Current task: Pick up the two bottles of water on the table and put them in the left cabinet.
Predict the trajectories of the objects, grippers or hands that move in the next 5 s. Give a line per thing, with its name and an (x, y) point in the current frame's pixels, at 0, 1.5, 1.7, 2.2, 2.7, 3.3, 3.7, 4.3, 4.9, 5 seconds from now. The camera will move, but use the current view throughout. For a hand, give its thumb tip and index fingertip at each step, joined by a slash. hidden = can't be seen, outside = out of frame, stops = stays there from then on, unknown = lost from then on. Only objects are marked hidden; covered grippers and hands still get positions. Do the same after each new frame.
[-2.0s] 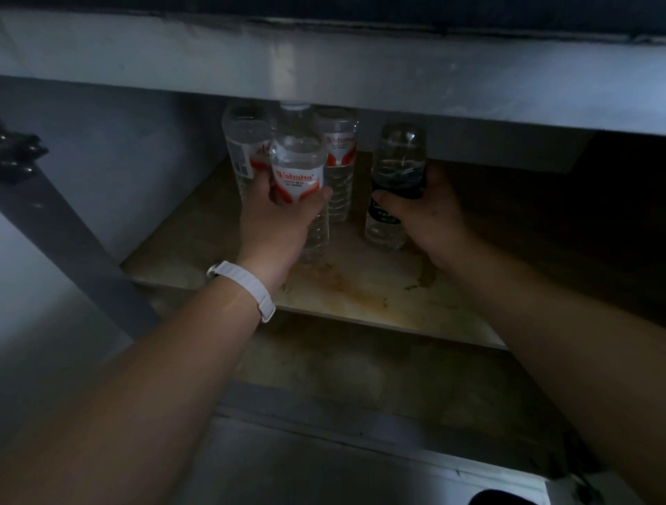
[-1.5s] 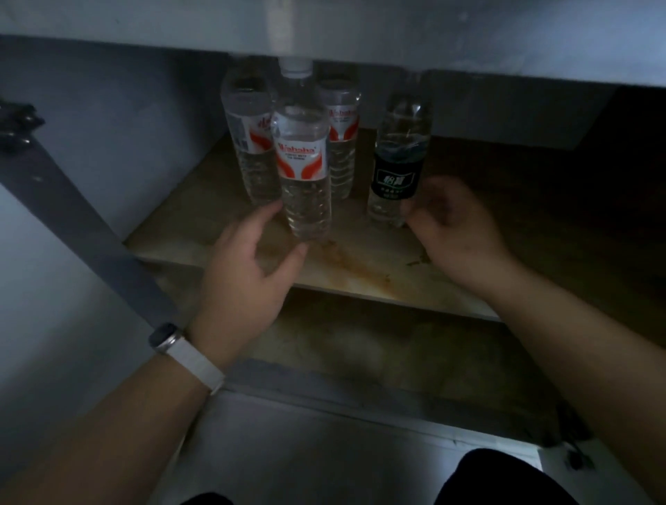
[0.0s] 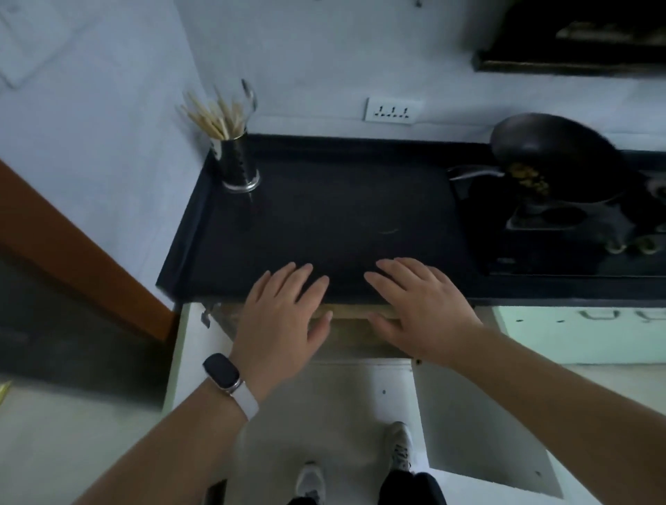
left hand: (323, 311)/(319, 281) outside outside outside outside outside outside outside outside outside
right hand: (372, 314)/(373, 278) outside outside outside outside outside outside outside outside outside

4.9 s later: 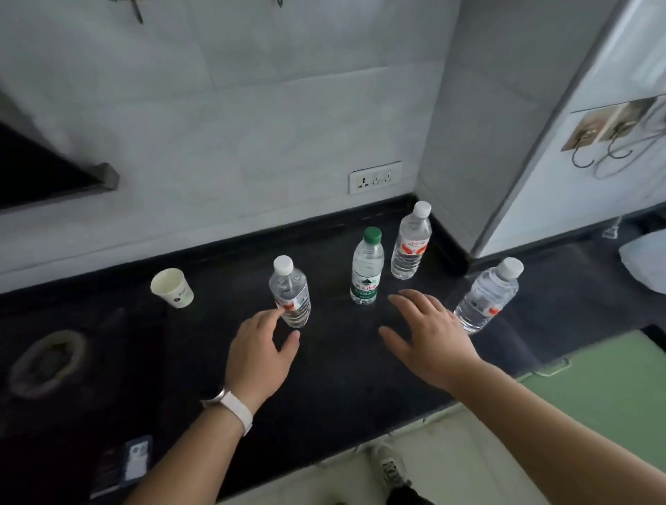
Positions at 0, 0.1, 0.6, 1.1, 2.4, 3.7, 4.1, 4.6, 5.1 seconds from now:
water bottle with green cap and green-white label: (366, 268) (366, 268) (368, 266) (354, 266) outside hidden hidden hidden hidden
left hand: (296, 335)/(283, 312) (291, 325)/(274, 305) (302, 306)/(282, 286) (313, 306)/(287, 294) unknown
right hand: (382, 329)/(391, 298) (380, 313)/(392, 284) (362, 282)/(373, 254) (347, 279)/(355, 252) outside unknown

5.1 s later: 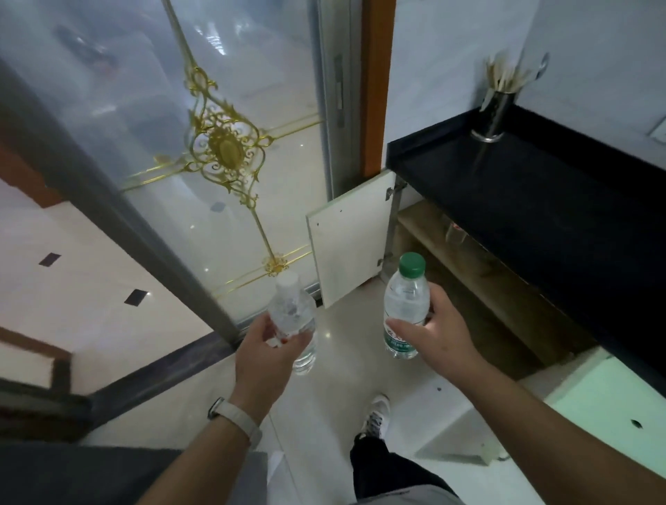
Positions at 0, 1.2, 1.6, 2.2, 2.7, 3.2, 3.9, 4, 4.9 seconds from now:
clear water bottle with white cap and red-white label: (293, 321) (378, 186) (384, 200) (398, 256) (404, 266) (416, 234) (436, 212) stops
water bottle with green cap and green-white label: (406, 306) (432, 196) (428, 210) (430, 273) (428, 281) (448, 253) (470, 239) stops
left hand: (310, 332)/(293, 310) (381, 198)/(379, 186) (386, 211)/(384, 200) (400, 268)/(398, 258) (407, 274)/(406, 265) (419, 241)/(418, 233) (442, 217)/(439, 208) (443, 218)/(440, 209) (422, 259)/(427, 250)
right hand: (388, 321)/(404, 291) (415, 203)/(437, 196) (412, 212)/(435, 209) (419, 275)/(433, 271) (418, 283)/(433, 278) (439, 255)/(452, 249) (464, 236)/(477, 231) (464, 236)/(479, 230) (444, 266)/(454, 262)

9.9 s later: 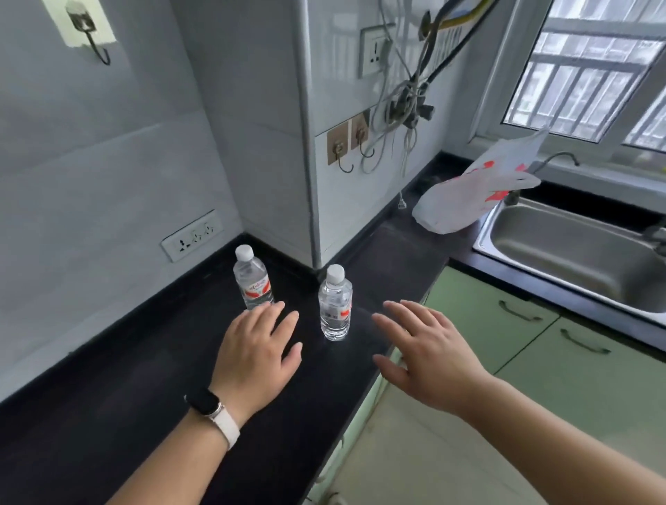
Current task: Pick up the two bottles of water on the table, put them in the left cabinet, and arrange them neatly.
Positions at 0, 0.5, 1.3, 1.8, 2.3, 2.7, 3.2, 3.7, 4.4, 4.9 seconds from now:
clear water bottle with white cap and red-white label: (253, 279) (253, 279) (253, 284) (256, 315) outside outside hidden hidden hidden hidden
clear water bottle with white cap and red-white label: (335, 304) (335, 304) (334, 301) (327, 300) (302, 406) outside hidden hidden hidden hidden
left hand: (295, 343)/(287, 317) (266, 309)/(246, 292) (272, 276)/(244, 274) (274, 303)/(247, 305) (243, 500)/outside unknown
right hand: (376, 360)/(380, 324) (346, 316)/(355, 282) (347, 316)/(322, 287) (337, 318)/(319, 290) (324, 438)/(293, 399) outside unknown

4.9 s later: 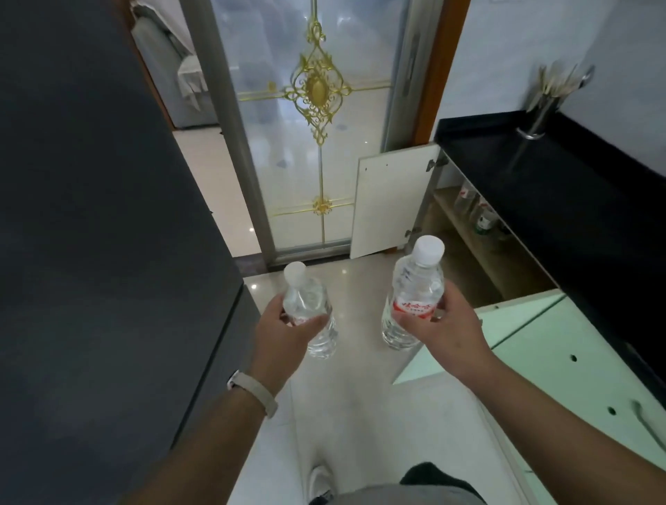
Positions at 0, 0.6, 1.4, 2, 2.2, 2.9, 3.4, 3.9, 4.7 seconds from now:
clear water bottle with white cap and red-white label: (309, 310) (324, 217) (432, 146) (470, 148) (468, 158) (465, 218) (465, 260) (481, 256) (521, 250)
clear water bottle with white cap and red-white label: (414, 295) (399, 208) (487, 160) (496, 160) (494, 168) (486, 235) (484, 283) (496, 278) (535, 274)
left hand: (326, 320)/(309, 298) (335, 223)/(326, 207) (440, 152)/(435, 143) (467, 156)/(473, 148) (465, 164)/(473, 158) (457, 226)/(470, 218) (459, 267)/(468, 258) (478, 261)/(488, 255) (524, 255)/(531, 248)
right hand: (392, 314)/(414, 281) (382, 220)/(396, 202) (467, 166)/(492, 156) (479, 159)/(502, 159) (478, 165)/(500, 169) (472, 230)/(489, 236) (471, 276)/(488, 284) (486, 274)/(502, 278) (526, 270)/(541, 273)

